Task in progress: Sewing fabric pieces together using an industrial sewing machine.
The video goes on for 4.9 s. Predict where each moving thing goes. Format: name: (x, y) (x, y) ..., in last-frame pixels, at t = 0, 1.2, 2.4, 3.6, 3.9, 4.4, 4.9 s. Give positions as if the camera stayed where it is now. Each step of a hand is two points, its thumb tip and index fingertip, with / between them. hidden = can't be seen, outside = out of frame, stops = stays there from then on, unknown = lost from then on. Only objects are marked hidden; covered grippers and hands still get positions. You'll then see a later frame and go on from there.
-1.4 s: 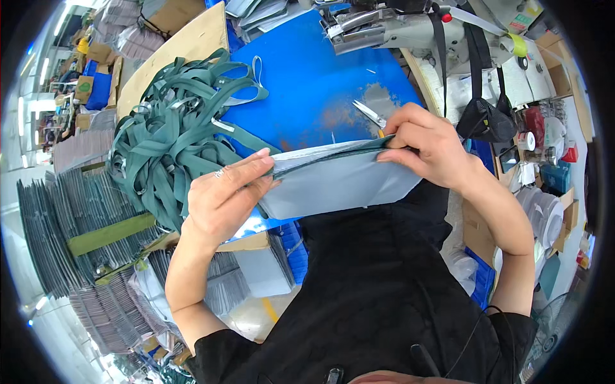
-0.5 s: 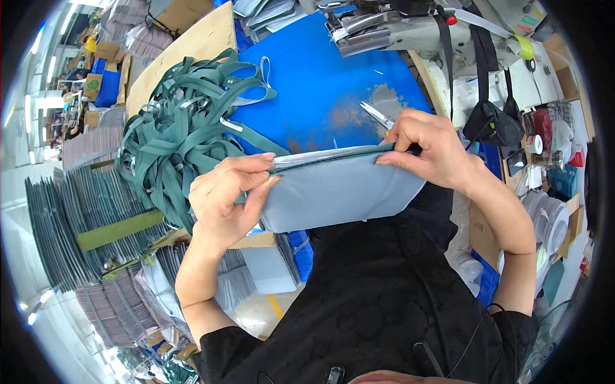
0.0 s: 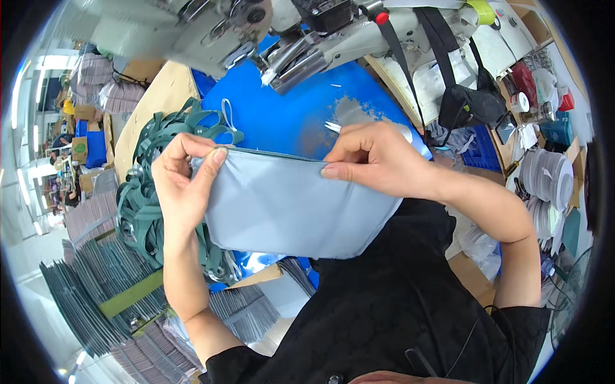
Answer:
light blue and green fabric pouch: (293, 204) (261, 165) (268, 119) (245, 110) (228, 114) (243, 111) (222, 112)
left hand: (223, 151)/(212, 155) (216, 65)/(220, 48) (295, 144)/(275, 126) (288, 130)/(286, 122) (256, 114)/(248, 103) (274, 124)/(268, 111) (281, 165)/(287, 157)
right hand: (329, 177)/(332, 169) (292, 116)/(292, 122) (293, 111)/(283, 95) (267, 89)/(265, 90) (264, 81)/(265, 84) (268, 86)/(267, 89) (267, 108)/(278, 92)

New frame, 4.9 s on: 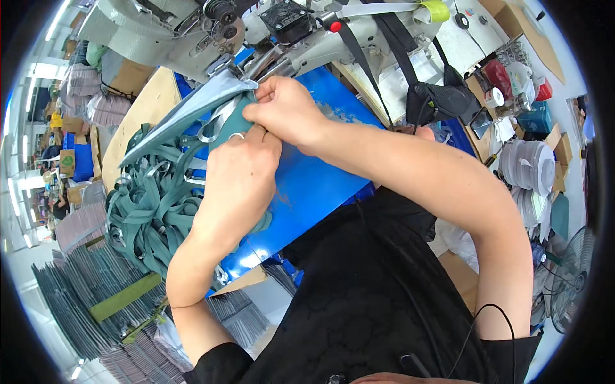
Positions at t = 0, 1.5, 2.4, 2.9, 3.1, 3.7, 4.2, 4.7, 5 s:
light blue and green fabric pouch: (207, 115) (233, 130) (244, 125) (235, 133) (231, 122) (230, 122) (216, 149) (225, 139) (224, 146)
left hand: (257, 161)/(263, 153) (194, 129)/(222, 101) (262, 121)/(249, 104) (278, 149)/(279, 143) (264, 134)/(264, 125) (264, 143)/(239, 119) (264, 164)/(273, 138) (193, 144)/(228, 99) (192, 134)/(225, 109)
right hand: (246, 112)/(256, 99) (253, 106)/(248, 101) (277, 129)/(266, 110) (290, 144)/(281, 137) (274, 128)/(267, 125) (243, 96)/(245, 97) (253, 113)/(253, 101) (254, 111)/(247, 102) (254, 116)/(245, 109)

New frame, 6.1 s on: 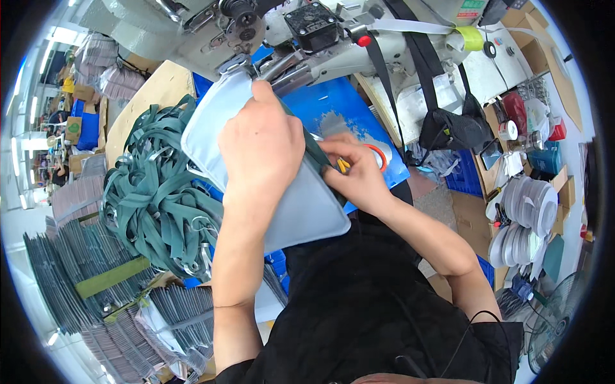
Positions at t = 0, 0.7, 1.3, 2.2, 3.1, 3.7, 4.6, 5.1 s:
light blue and green fabric pouch: (261, 168) (246, 151) (218, 112) (210, 125) (197, 146) (237, 145) (195, 134) (223, 122)
left hand: (283, 120)/(269, 106) (310, 189)/(314, 179) (255, 124)/(262, 112) (191, 134)/(228, 105) (248, 136)/(246, 110) (268, 137)/(255, 100) (258, 129)/(268, 116) (220, 135)/(229, 86)
right hand: (326, 172)/(312, 147) (314, 179)/(303, 167) (265, 111)/(261, 104) (267, 113)/(266, 100) (267, 102)/(266, 97) (300, 154)/(295, 133) (270, 120)/(261, 112) (258, 102)/(262, 97)

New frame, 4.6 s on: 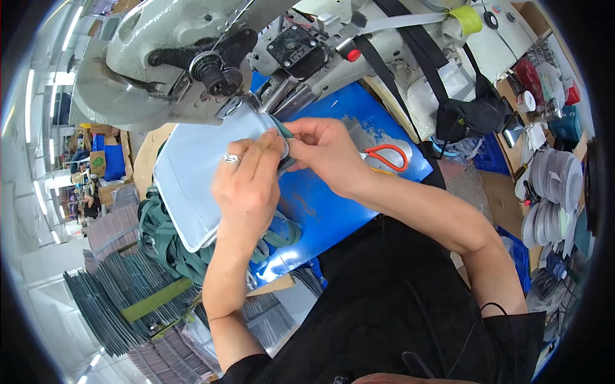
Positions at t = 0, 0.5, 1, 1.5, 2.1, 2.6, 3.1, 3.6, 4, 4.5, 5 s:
light blue and green fabric pouch: (213, 171) (238, 152) (219, 177) (197, 194) (249, 199) (297, 171) (274, 198) (257, 183) (256, 183) (254, 180) (229, 149)
left hand: (271, 156)/(277, 142) (238, 164)/(236, 118) (234, 169)/(259, 139) (240, 155)/(250, 129) (279, 153)/(266, 124) (278, 148)/(255, 127) (228, 218)/(217, 201) (208, 198)/(199, 182) (209, 198)/(199, 181) (220, 212)/(204, 195) (196, 174)/(184, 159)
right hand: (281, 144)/(272, 137) (266, 129)/(270, 121) (280, 141)/(276, 123) (270, 128)/(273, 124) (279, 125)/(276, 120) (315, 158)/(307, 135) (303, 157)/(283, 144) (306, 109)/(294, 107) (316, 136)/(316, 130) (311, 168)/(292, 155) (293, 119)/(287, 119)

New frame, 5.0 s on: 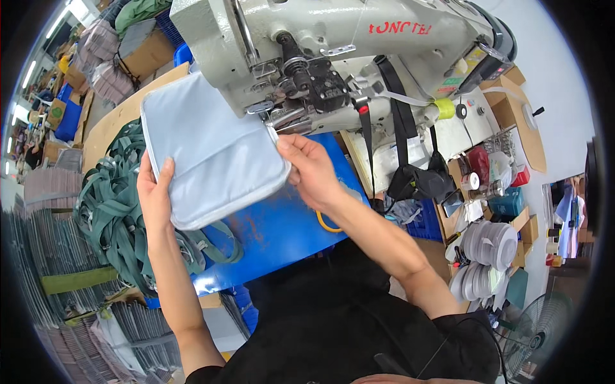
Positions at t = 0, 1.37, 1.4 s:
light blue and green fabric pouch: (213, 149) (202, 192) (203, 191)
left hand: (170, 161)/(160, 142) (189, 226)/(171, 213) (188, 226)/(170, 214)
right hand: (285, 143)/(276, 142) (346, 221)/(339, 187) (340, 224)/(332, 190)

